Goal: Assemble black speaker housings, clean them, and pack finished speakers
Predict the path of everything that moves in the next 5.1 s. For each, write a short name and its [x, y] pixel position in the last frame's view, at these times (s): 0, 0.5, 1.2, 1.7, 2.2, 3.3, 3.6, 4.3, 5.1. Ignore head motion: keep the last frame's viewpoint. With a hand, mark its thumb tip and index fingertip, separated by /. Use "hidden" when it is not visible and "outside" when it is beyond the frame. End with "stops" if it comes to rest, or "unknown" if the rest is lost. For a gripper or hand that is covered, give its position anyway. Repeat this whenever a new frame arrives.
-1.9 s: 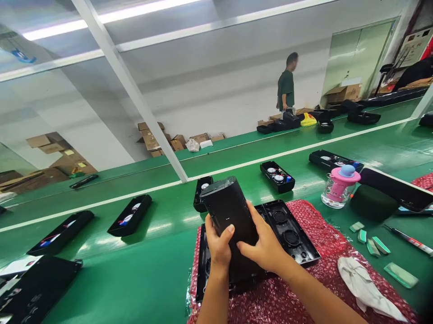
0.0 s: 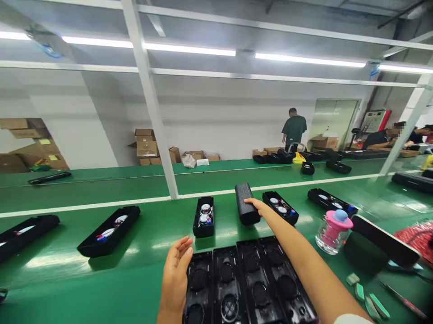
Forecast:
assembled black speaker: [246, 203] [263, 211] stops
black speaker housing with drivers: [281, 207] [287, 202] [288, 198] outside outside outside outside outside outside
black speaker cover panel: [198, 293] [198, 293] [213, 291] [213, 314] outside outside outside outside outside
left hand: [189, 245]/[185, 238] [203, 209]/[196, 205] [197, 261]/[192, 246] [188, 303]/[183, 303] [215, 295]/[215, 293] outside outside outside outside
right hand: [242, 200]/[242, 203] [262, 199]/[264, 197] [282, 210]/[281, 189] outside outside/[257, 282] outside outside outside outside

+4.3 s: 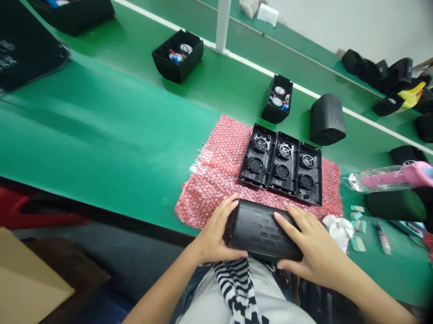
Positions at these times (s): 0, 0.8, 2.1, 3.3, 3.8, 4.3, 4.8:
black speaker housing with drivers: [272, 243] [267, 244] [294, 238] [275, 244] [265, 255] [276, 238] [277, 229]
black speaker cover panel: [272, 228] [271, 228] [288, 224] [275, 231] [265, 236] [277, 213] [279, 206]
left hand: [246, 255]/[237, 203] [242, 252]/[243, 204] [267, 242]/[297, 219] [290, 241]/[312, 199] [255, 262]/[268, 245] [253, 240]/[263, 214] [258, 230]/[286, 219]
right hand: [280, 255]/[273, 215] [295, 275]/[293, 218] [343, 272]/[338, 257] [285, 232]/[286, 202] [292, 280]/[288, 229] [295, 257]/[303, 224] [290, 242]/[294, 229]

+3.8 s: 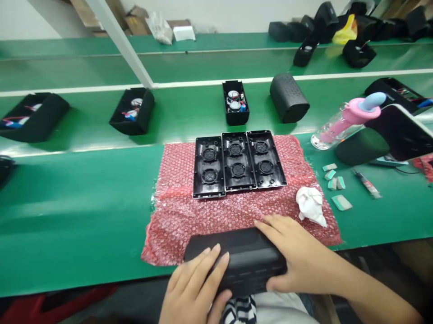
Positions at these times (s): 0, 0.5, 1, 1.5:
black speaker housing with drivers: [235, 267] [238, 245] [241, 233] [237, 233]
black speaker cover panel: [233, 246] [236, 218] [238, 209] [234, 209]
left hand: [217, 283]/[224, 259] [216, 257]/[208, 231] [220, 245]/[230, 226] [218, 247]/[184, 217]
right hand: [268, 281]/[253, 228] [265, 255]/[256, 220] [261, 240]/[253, 228] [263, 238]/[254, 227]

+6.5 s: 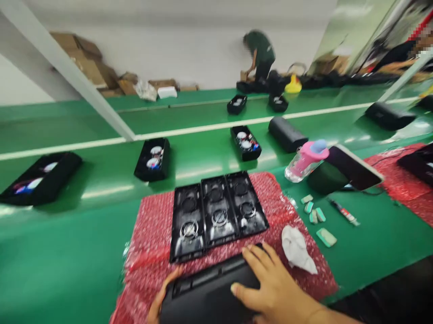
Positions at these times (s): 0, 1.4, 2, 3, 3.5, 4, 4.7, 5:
black speaker housing with drivers: [216, 297] [217, 315] [215, 311] hidden hidden [272, 271] [211, 276] [226, 280]
black speaker cover panel: [213, 267] [212, 276] [211, 273] hidden hidden [241, 261] [238, 262] [251, 270]
left hand: [187, 314]/[174, 272] outside/[165, 298] outside/[168, 286] outside/[212, 253] [229, 242]/[185, 194] outside [181, 288]/[207, 261] [195, 303]/[204, 229]
right hand: [246, 315]/[231, 289] [243, 297]/[231, 260] [237, 292]/[229, 265] unknown

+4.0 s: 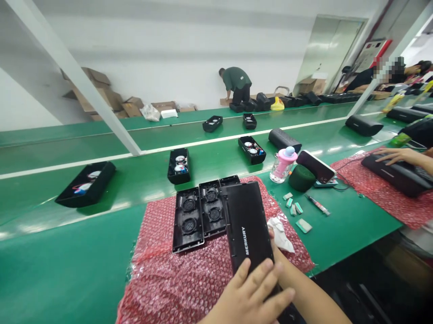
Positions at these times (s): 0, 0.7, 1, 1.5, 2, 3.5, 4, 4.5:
black speaker housing with drivers: [252, 241] [208, 245] [217, 241] [212, 205] [211, 198] [206, 189] [199, 197] [202, 192]
black speaker cover panel: [229, 236] [227, 236] [234, 235] [228, 201] [223, 192] [224, 177] [225, 187] [218, 187]
left hand: [283, 320]/[292, 292] [185, 251]/[203, 238] [195, 254]/[201, 216] [195, 195]/[192, 174] [204, 192]/[194, 178] unknown
right hand: [258, 246]/[240, 225] [236, 250]/[231, 216] [217, 226]/[216, 194] [217, 182]/[216, 164] [210, 179]/[217, 166] [208, 211]/[222, 167] [204, 217]/[220, 169] [203, 189]/[212, 163]

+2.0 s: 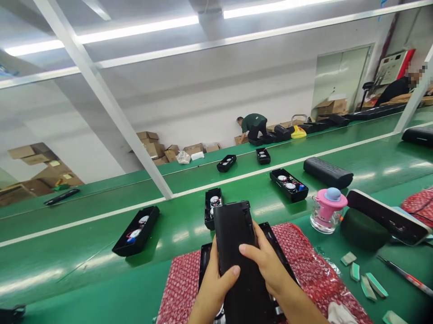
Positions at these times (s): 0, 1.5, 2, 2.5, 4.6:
black speaker housing with drivers: [242, 265] [237, 261] [229, 276] [231, 261] outside
black speaker cover panel: [257, 257] [258, 243] [260, 261] [250, 253] outside
black speaker cover panel: [277, 250] [277, 250] [277, 250] [277, 250] [266, 236]
right hand: [241, 247]/[246, 220] outside/[253, 231] outside/[252, 236] [234, 275]/[241, 223] [269, 216]/[268, 220]

